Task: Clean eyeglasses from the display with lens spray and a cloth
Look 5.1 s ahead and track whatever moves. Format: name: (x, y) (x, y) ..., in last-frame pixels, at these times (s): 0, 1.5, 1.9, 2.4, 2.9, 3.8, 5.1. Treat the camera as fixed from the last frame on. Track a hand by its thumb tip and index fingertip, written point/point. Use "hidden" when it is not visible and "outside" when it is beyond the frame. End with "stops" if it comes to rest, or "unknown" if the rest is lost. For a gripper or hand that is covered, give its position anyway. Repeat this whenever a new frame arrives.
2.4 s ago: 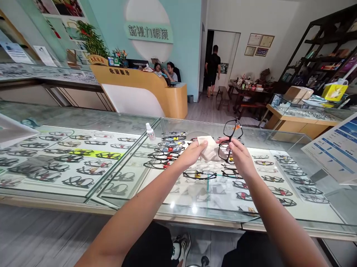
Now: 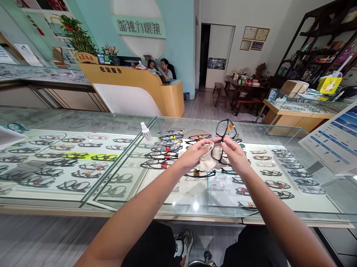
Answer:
black-framed eyeglasses: (221, 140) (221, 140) (220, 141) (217, 144) (219, 143) (212, 138) (212, 137)
left hand: (213, 145)/(213, 148) (217, 149)/(219, 147) (218, 151)/(220, 142) (214, 144)/(215, 150) (216, 153)/(222, 148) (208, 137)/(205, 148) (208, 138)/(207, 147)
right hand: (221, 143)/(213, 143) (220, 144)/(211, 141) (220, 144)/(209, 144) (216, 147)/(212, 160) (220, 142)/(211, 143) (222, 149)/(221, 137) (224, 154)/(225, 140)

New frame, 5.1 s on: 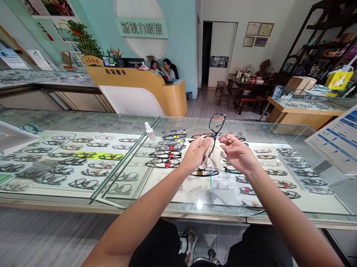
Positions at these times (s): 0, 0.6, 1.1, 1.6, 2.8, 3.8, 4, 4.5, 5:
black-framed eyeglasses: (215, 136) (216, 137) (218, 138) (219, 139) (218, 137) (220, 143) (220, 142) (225, 138) (223, 141)
cream cleaning cloth: (213, 154) (214, 155) (215, 155) (215, 155) (211, 155) (213, 164) (217, 161) (221, 156) (208, 146)
left hand: (211, 137)/(210, 146) (213, 139)/(212, 145) (216, 140)/(210, 148) (217, 144)/(213, 147) (217, 143)/(213, 144) (219, 144)/(211, 153) (216, 141)/(214, 153) (219, 149)/(219, 155) (204, 131)/(208, 137)
right hand: (227, 153)/(228, 139) (228, 155)/(229, 140) (228, 155)/(229, 141) (228, 155)/(229, 144) (224, 157)/(229, 149) (220, 148)/(220, 147) (220, 147)/(220, 145) (227, 139)/(224, 138) (225, 143)/(224, 145)

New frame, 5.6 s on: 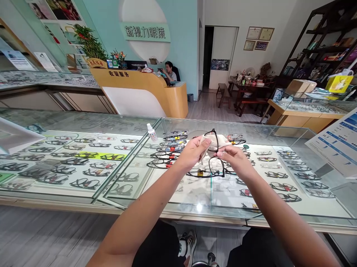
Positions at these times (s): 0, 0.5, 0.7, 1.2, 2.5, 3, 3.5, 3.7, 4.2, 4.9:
black-framed eyeglasses: (215, 154) (214, 157) (211, 157) (211, 155) (212, 152) (213, 154) (217, 152) (213, 154) (216, 153) (222, 152)
cream cleaning cloth: (213, 147) (211, 149) (208, 151) (212, 153) (211, 146) (210, 148) (211, 147) (210, 146) (212, 144) (188, 147)
left hand: (212, 140)/(210, 147) (218, 146)/(212, 146) (208, 135)/(206, 144) (215, 144)/(212, 141) (208, 139)/(209, 135) (219, 147)/(211, 141) (214, 145)/(214, 140) (217, 143)/(212, 141) (216, 148)/(213, 140) (180, 130)/(184, 137)
right hand: (216, 153)/(215, 156) (214, 157)/(212, 161) (213, 156)/(212, 160) (233, 156)/(237, 146) (215, 158)/(214, 158) (214, 158)/(215, 159) (219, 153)/(219, 153) (214, 157)/(213, 157) (218, 154)/(218, 156) (226, 152)/(226, 155)

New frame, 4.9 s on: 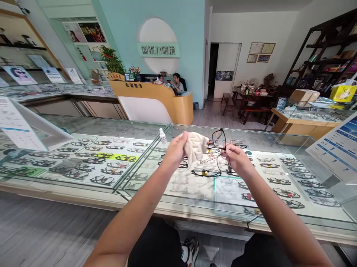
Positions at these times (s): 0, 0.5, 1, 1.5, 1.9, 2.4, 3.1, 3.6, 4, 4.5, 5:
black-framed eyeglasses: (223, 151) (226, 150) (224, 151) (235, 135) (228, 106) (222, 123) (220, 194) (213, 223) (214, 226) (217, 233) (221, 140)
cream cleaning cloth: (195, 148) (133, 168) (139, 170) stops
left hand: (189, 132)/(191, 139) (140, 150)/(138, 155) (185, 148)/(182, 133) (228, 140)/(222, 115) (225, 116)/(207, 96) (218, 135)/(203, 117) (217, 217)/(194, 182) (205, 246)/(188, 214) (206, 249)/(190, 215) (208, 255)/(190, 217) (214, 154)/(199, 135)
right hand: (225, 151)/(226, 154) (230, 150)/(229, 153) (228, 148)/(228, 154) (241, 129)/(235, 135) (242, 118)/(250, 103) (232, 132)/(240, 118) (235, 210)/(246, 187) (229, 241)/(237, 217) (229, 245)/(236, 221) (233, 255)/(244, 228) (234, 153)/(241, 136)

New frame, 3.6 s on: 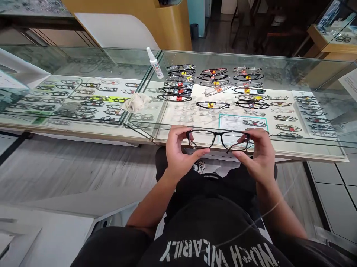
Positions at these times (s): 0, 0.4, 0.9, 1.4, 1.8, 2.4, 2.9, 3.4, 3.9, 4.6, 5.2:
black-framed eyeglasses: (218, 139) (218, 143) (223, 144) (240, 27) (232, 21) (229, 31) (232, 28) (232, 25) (231, 22) (230, 26) (227, 28)
left hand: (211, 153)/(192, 131) (211, 157)/(194, 135) (213, 157)/(195, 132) (225, 56)/(201, 24) (225, 44)/(204, 20) (222, 49)/(203, 19) (221, 48)/(205, 20) (220, 50)/(198, 7) (222, 43)/(201, 3) (222, 38)/(201, 6) (220, 41)/(200, 16)
right hand: (232, 151)/(243, 134) (230, 155)/(240, 139) (236, 158)/(250, 139) (258, 51)/(275, 19) (247, 37)/(260, 9) (244, 48)/(254, 22) (247, 45)/(261, 16) (246, 46)/(267, 8) (247, 41)/(266, 8) (245, 43)/(259, 18) (250, 40)/(269, 6)

